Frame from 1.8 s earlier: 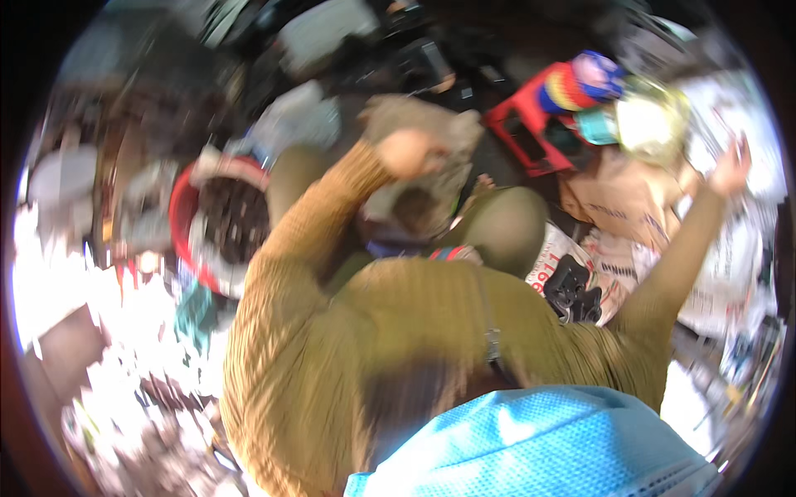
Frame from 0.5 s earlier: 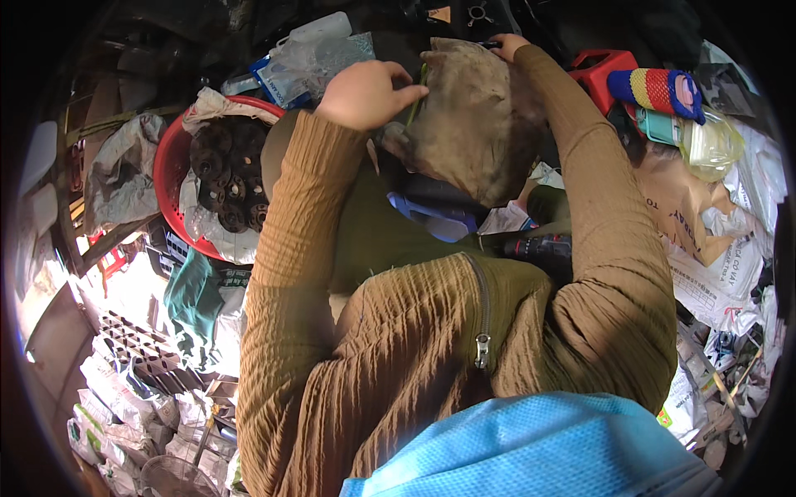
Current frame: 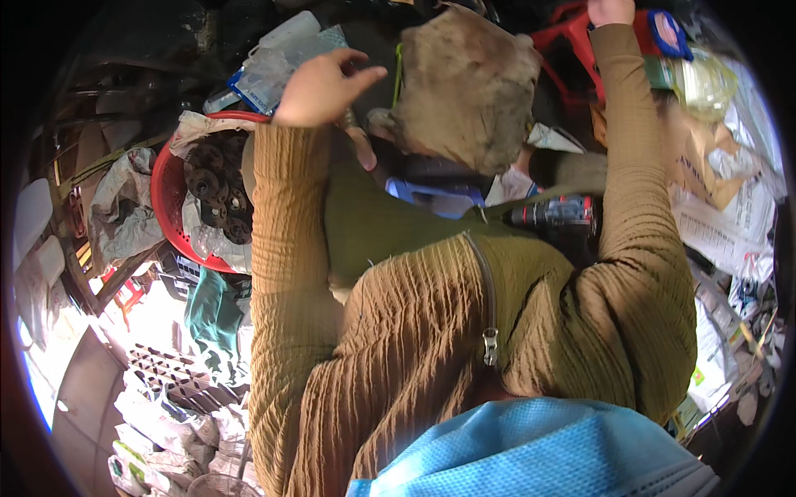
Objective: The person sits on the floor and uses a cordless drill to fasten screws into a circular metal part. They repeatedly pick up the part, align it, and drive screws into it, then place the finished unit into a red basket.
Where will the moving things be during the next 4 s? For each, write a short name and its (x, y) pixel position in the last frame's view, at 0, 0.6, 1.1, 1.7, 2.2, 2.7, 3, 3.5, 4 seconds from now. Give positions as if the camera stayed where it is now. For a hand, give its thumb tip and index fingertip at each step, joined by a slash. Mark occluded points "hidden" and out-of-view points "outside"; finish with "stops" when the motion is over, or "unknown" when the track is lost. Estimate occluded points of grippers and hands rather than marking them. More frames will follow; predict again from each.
black square plastic horn: (454, 27) (466, 94) stops
circular flange with holes: hidden hidden hidden hidden hidden hidden hidden (477, 72) (477, 116)
left hand: (382, 74)/(362, 60) (391, 74)/(375, 61) (357, 95)/(349, 74) (213, 201)/(209, 199) (238, 202)/(238, 210) (264, 132)/(241, 139) (228, 158)/(217, 167) (448, 24)/(454, 10) (467, 99)/(459, 92)
right hand: outside (546, 43)/(553, 22) (563, 273)/(570, 268) (634, 153)/(642, 127) (544, 100)/(530, 68) (543, 110)/(530, 79) (537, 102)/(527, 83) (576, 234)/(570, 194) (507, 109)/(496, 103)

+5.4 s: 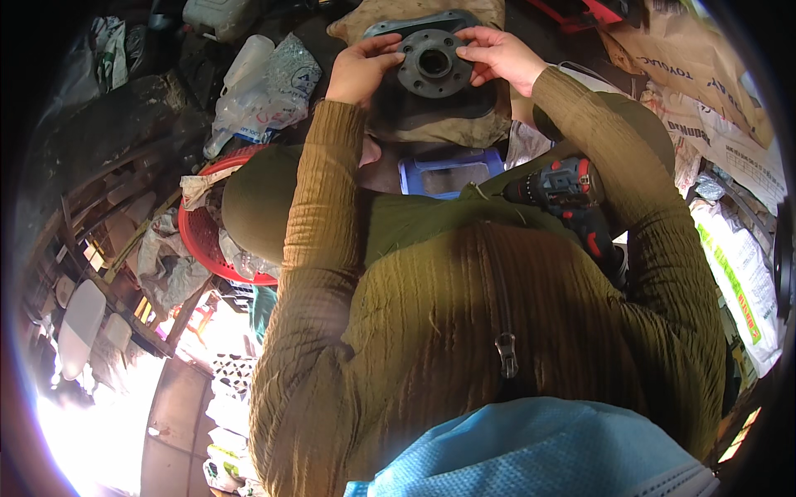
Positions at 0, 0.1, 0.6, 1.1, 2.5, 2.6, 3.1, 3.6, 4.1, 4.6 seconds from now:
circular flange with holes: (434, 63) (433, 63) (435, 65) (438, 66) (438, 65) (437, 64) (436, 66) (436, 64) (422, 80) (422, 80)
left hand: (402, 55)/(399, 38) (401, 56)/(399, 38) (403, 59)/(398, 42) (405, 58)/(399, 44) (405, 58)/(398, 45) (405, 57)/(398, 43) (403, 56)/(396, 44) (402, 53)/(395, 40) (165, 126)/(176, 120) (311, 83)/(304, 80)
right hand: (456, 51)/(449, 42) (456, 52)/(449, 43) (457, 52)/(451, 42) (460, 51)/(454, 40) (456, 49)/(454, 47) (457, 48)/(454, 47) (455, 53)/(452, 43) (456, 48)/(455, 35) (602, 239)/(609, 212) (589, 241)/(588, 206)

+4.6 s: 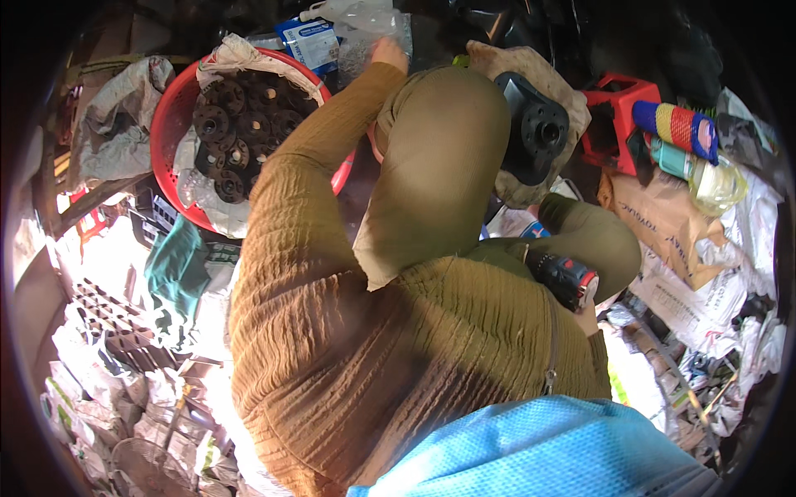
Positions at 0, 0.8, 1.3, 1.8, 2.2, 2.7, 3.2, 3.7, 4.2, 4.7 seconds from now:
cordless drill: (567, 281) (625, 277) (613, 290) (615, 289) (624, 277) (627, 276) (628, 280) (629, 277) (627, 279) (622, 286)
clear plastic bag of screws: (373, 40) (452, 43) (452, 43) (452, 43) (401, 26) (365, 37) (365, 49) (365, 49) (359, 56) (362, 48)
left hand: (398, 64)/(391, 56) (484, 50)/(488, 47) (524, 95)/(529, 94) outside (403, 34)/(398, 24) (385, 40)/(380, 30) (393, 53)/(383, 34) (389, 53)/(385, 38) (363, 47)/(368, 38) (383, 51)/(374, 34)
right hand: (559, 311)/(565, 286) (617, 305)/(598, 273) (606, 314)/(590, 294) (610, 313)/(595, 302) (619, 306)/(601, 287) (621, 303)/(601, 285) (620, 305)/(601, 292) (622, 306)/(604, 295) (621, 307)/(603, 293) (614, 313)/(597, 297)

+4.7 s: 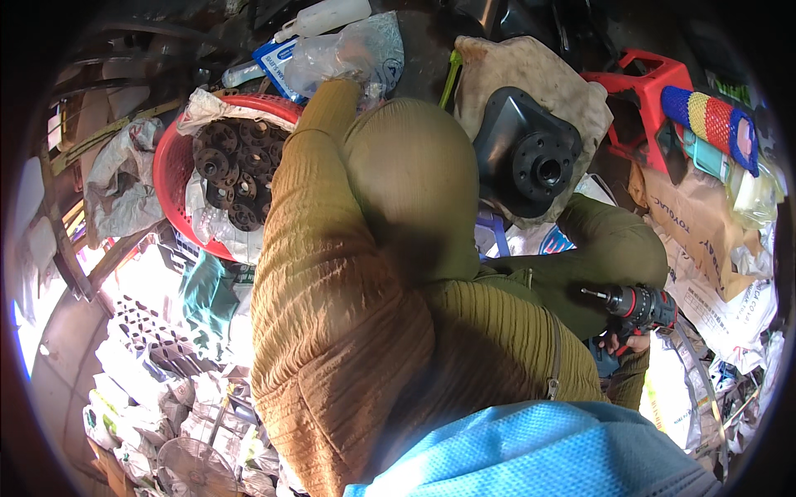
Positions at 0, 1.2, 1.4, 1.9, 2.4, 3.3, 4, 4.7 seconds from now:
cordless drill: (642, 312) (644, 311) (641, 303) (635, 298) (631, 303) (621, 310) (640, 349) (639, 174)
handful of silver screws: hidden hidden hidden (311, 89) (304, 98) (568, 104) (561, 97) (561, 97)
left hand: (374, 55)/(361, 37) (363, 62)/(365, 47) (358, 51)/(360, 43) (317, 73)/(318, 74) (317, 78)/(321, 77) (552, 85)/(557, 75) (539, 67)/(541, 58) (546, 84)/(529, 68)
right hand: (631, 341)/(615, 320) (634, 337)/(618, 313) (632, 336)/(617, 310) (627, 330)/(617, 285) (622, 333)/(611, 288) (613, 337)/(603, 316) (608, 375)/(620, 335) (616, 192)/(617, 197)

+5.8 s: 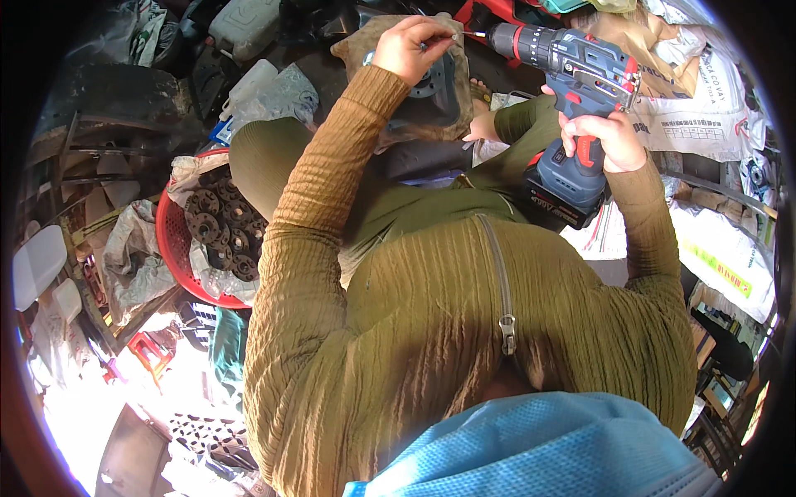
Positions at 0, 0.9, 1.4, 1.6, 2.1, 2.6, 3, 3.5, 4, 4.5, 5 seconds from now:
cordless drill: (578, 84) (560, 60) (525, 39) (525, 37) (518, 32) (506, 25) (506, 27) (494, 29) stops
circular flange with holes: (425, 80) (425, 80) (421, 70) (426, 67) (433, 67) (437, 66) (439, 68) (433, 74) (427, 76) stops
silver screw: (455, 34) (450, 49) (438, 50) (438, 48) hidden hidden hidden hidden hidden hidden hidden
left hand: (453, 42)/(449, 32) (444, 57)/(439, 46) (438, 96)/(414, 42) (439, 92)/(418, 37) (448, 92)/(421, 35) (449, 90)/(422, 39) (449, 91)/(421, 42) (443, 95)/(419, 46) (440, 99)/(413, 49) stops
right hand: (573, 123)/(547, 91) (566, 98)/(562, 102) (539, 70)/(545, 78) (542, 67)/(548, 74) (539, 62)/(536, 63) (529, 51)/(508, 48) (530, 49)/(506, 45) (521, 50)/(499, 46) (509, 54)/(495, 48) (510, 54)/(498, 46) (515, 50)/(499, 41)

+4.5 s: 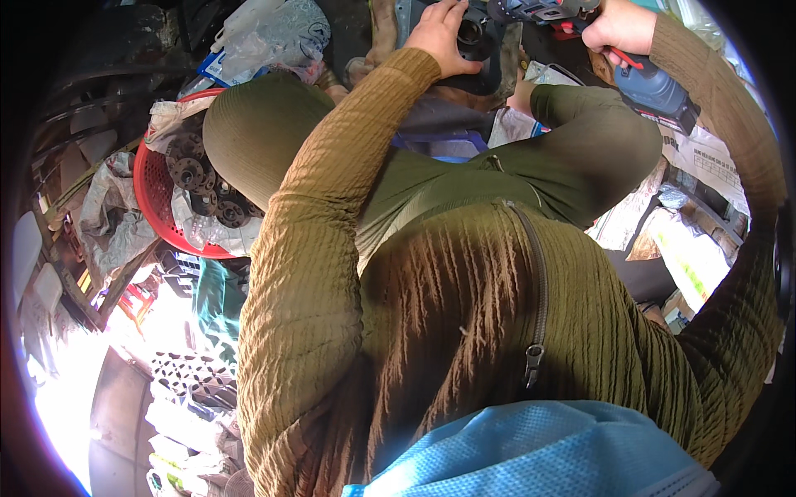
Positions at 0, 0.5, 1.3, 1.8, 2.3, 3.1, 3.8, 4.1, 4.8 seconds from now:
cordless drill: (570, 15) (568, 10) (559, 16) (634, 51) (651, 166) (670, 150) (657, 125) (659, 115) (546, 2)
silver screw: hidden hidden hidden hidden hidden outside (523, 3) outside (449, 10)
left hand: (479, 62)/outside (480, 66)/(464, 1) (484, 66)/(467, 5) (485, 62)/outside outside outside outside/(510, 0) outside (468, 64)/(452, 4)
right hand: (590, 46)/(576, 32) (591, 41)/(574, 23) (587, 48)/(566, 30) (636, 93)/(630, 98) (630, 204)/(622, 162) (650, 188)/(636, 136) (629, 166)/(617, 111) (626, 151)/(622, 136) (568, 44)/(539, 22)

